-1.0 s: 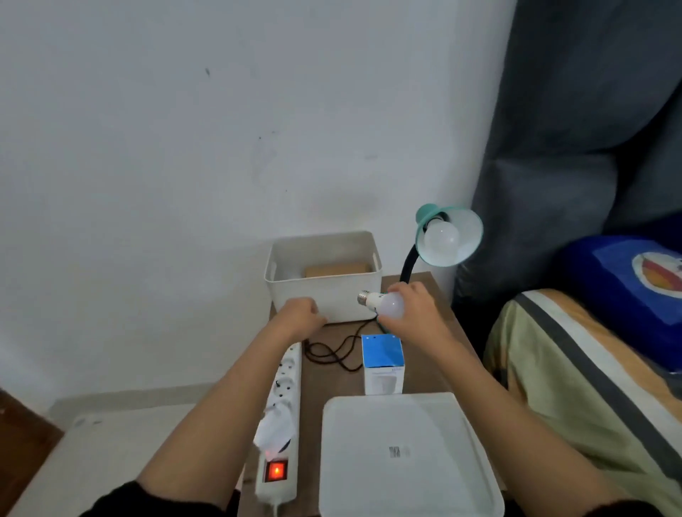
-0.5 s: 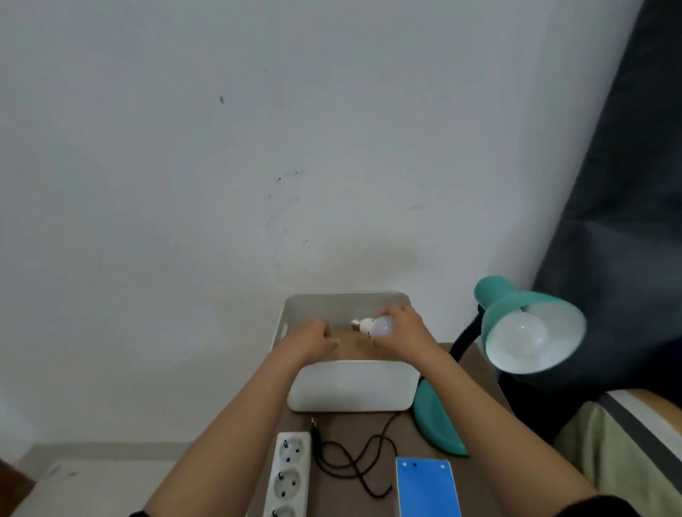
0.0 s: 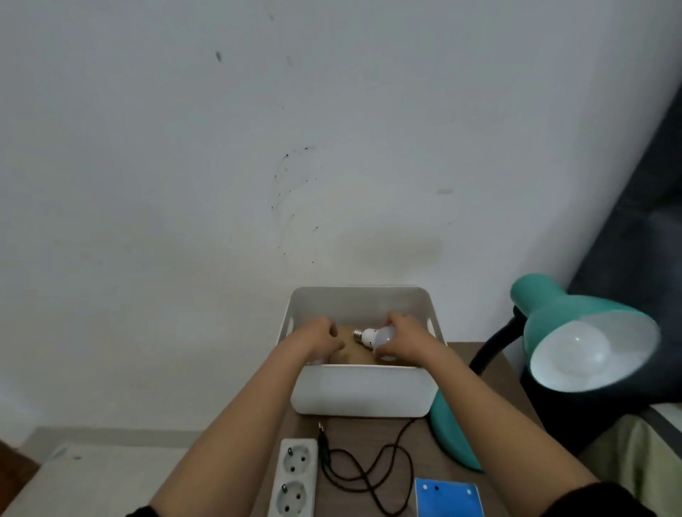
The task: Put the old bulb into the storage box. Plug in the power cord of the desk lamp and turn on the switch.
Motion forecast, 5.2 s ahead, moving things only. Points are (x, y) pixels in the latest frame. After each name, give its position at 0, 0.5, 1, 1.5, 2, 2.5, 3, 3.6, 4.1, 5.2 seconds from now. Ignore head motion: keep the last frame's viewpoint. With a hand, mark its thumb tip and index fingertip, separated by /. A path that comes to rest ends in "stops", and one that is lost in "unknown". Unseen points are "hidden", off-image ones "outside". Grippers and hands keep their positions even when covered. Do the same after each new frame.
white light bulb: (377, 338) (378, 379) hidden hidden hidden hidden hidden hidden hidden hidden
white storage box lid: outside outside outside outside outside outside (363, 383) (358, 323) stops
left hand: (341, 343)/(335, 338) (354, 359)/(342, 348) outside outside outside outside (295, 386)/(259, 346) (310, 320)/(280, 302) (301, 329)/(283, 311) (316, 503)/(293, 448)
right hand: (375, 352)/(384, 326) (423, 380)/(438, 339) outside outside outside outside (437, 390)/(459, 354) (413, 319)/(436, 301) (415, 328)/(425, 322) (331, 460)/(328, 455)

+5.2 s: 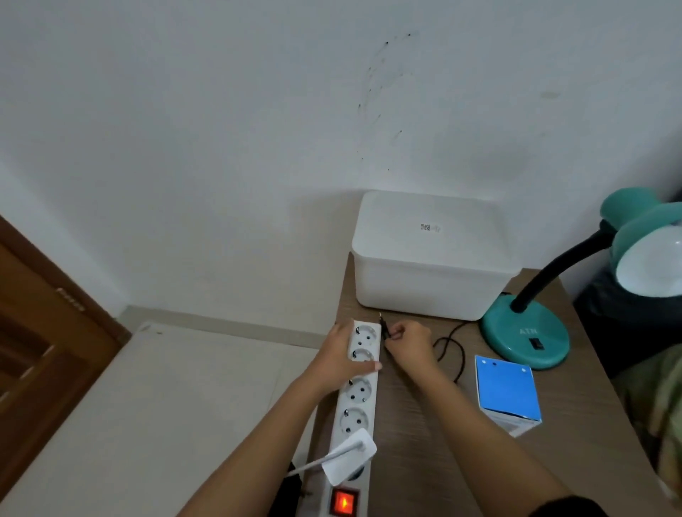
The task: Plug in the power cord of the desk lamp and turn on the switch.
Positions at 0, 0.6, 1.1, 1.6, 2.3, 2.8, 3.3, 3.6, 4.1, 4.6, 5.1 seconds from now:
black power plug with cord: (385, 328) (371, 334) (372, 337) (366, 334) stops
left hand: (382, 367)/(358, 330) (384, 366)/(357, 330) (382, 366)/(358, 332) (384, 364)/(361, 331) (378, 365)/(365, 329) (374, 362)/(364, 345) (521, 301)/(499, 271) (613, 363)/(569, 317) (560, 362)/(501, 329) (554, 360)/(501, 326) (554, 360)/(503, 326)
right hand: (392, 341)/(388, 338) (385, 332)/(378, 338) (382, 330)/(382, 340) (365, 320)/(367, 319) (358, 326)/(362, 321) (364, 324)/(362, 328) (557, 316)/(540, 310) (629, 356)/(614, 354) (551, 339)/(554, 322) (536, 343)/(550, 316) (541, 335)/(560, 311)

